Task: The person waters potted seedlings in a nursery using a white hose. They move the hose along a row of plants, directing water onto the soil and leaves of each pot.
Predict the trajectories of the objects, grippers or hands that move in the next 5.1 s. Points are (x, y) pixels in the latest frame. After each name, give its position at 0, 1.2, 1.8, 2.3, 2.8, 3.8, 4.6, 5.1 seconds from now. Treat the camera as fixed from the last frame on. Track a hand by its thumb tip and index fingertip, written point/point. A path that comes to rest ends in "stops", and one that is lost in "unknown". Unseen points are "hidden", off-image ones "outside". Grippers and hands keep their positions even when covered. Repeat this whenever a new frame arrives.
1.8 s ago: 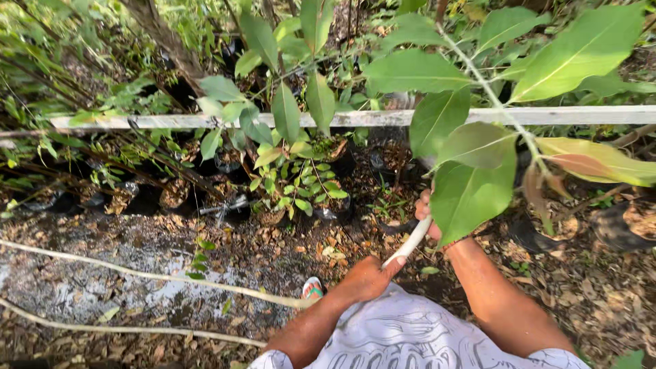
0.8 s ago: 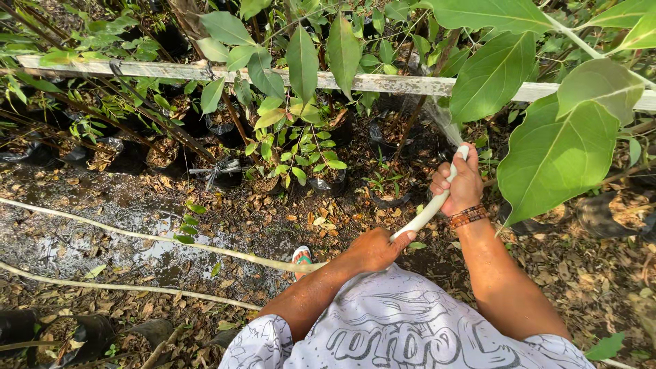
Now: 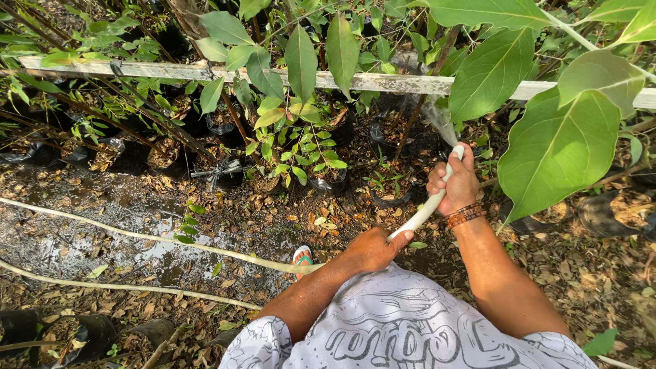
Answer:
white garden hose: (418, 217) (415, 220) (408, 229) (290, 272) (425, 236) (429, 237) (378, 277) (390, 269)
left hand: (410, 235)/(386, 256) (408, 236)/(381, 261) (407, 238)/(381, 260) (399, 235)/(377, 250) (403, 247)/(380, 260) (406, 245)/(378, 264) (398, 258)/(395, 261) (408, 246)/(392, 264)
right hand: (453, 153)/(454, 143) (443, 160)/(443, 152) (458, 161)/(454, 153) (451, 184)/(452, 174) (481, 201)/(481, 188) (482, 203)/(485, 194) (490, 212)/(488, 198) (494, 217)/(490, 202)

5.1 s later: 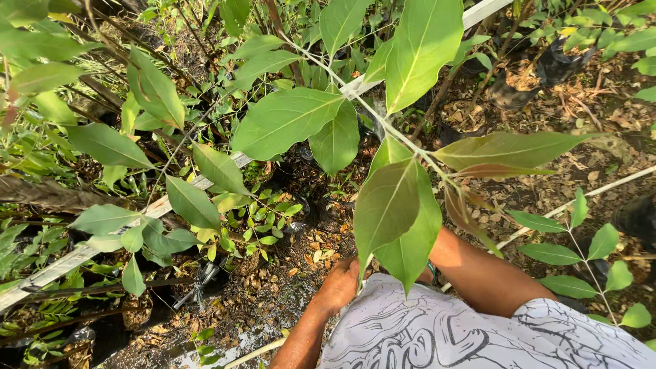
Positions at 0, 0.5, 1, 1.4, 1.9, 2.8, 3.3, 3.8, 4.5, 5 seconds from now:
white garden hose: (363, 285) (277, 345) (377, 243) (386, 235) (388, 242) (391, 253) (392, 249) (403, 228) stops
left hand: (361, 256)/(363, 278) (364, 261)/(363, 275) (371, 249)/(368, 267) (377, 247)/(372, 263) (382, 247)/(377, 264) (391, 249)/(387, 265) (389, 251)/(383, 270) stops
right hand: (399, 183)/(388, 175) (399, 179)/(387, 171) (411, 182)/(398, 174) (421, 180)/(408, 171) (421, 180)/(406, 172) (419, 172)/(403, 167) (414, 172)/(401, 164) (421, 180)/(419, 172) (419, 184)/(416, 172) (439, 177)/(436, 168)

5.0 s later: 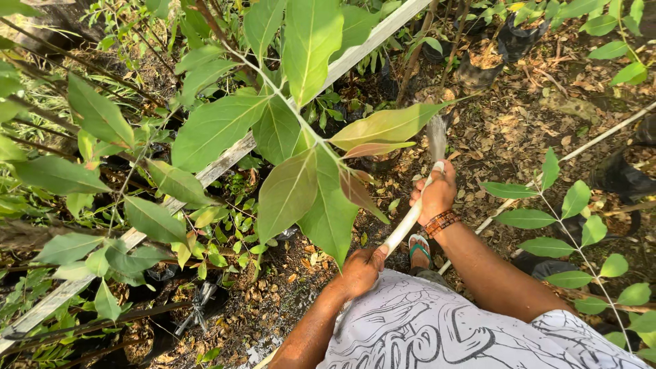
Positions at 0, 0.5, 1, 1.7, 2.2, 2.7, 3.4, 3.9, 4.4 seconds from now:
white garden hose: (405, 224) (404, 224) (400, 225) (388, 226) (384, 225) (384, 228) stops
left hand: (384, 247)/(379, 268) (383, 246)/(377, 269) (379, 246)/(372, 269) (371, 245)/(368, 270) (365, 247)/(364, 272) (365, 249)/(363, 274) stops
right hand: (436, 172)/(433, 162) (434, 173)/(433, 163) (430, 177)/(432, 167) (412, 177)/(413, 169) (407, 175)/(407, 168) (411, 177)/(411, 171) stops

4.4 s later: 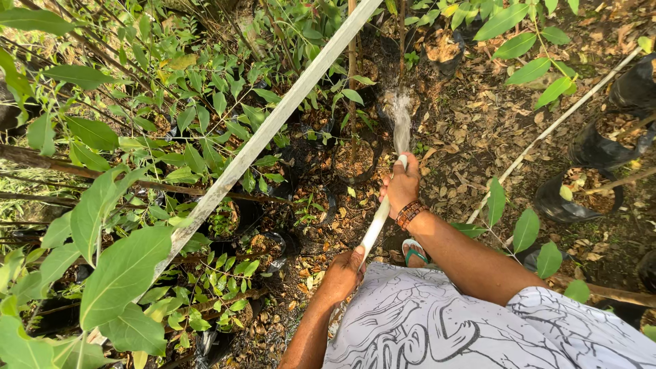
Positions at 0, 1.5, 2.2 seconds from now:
right hand: (398, 162)/(398, 156) (412, 158)/(413, 146) (409, 159)/(411, 147)

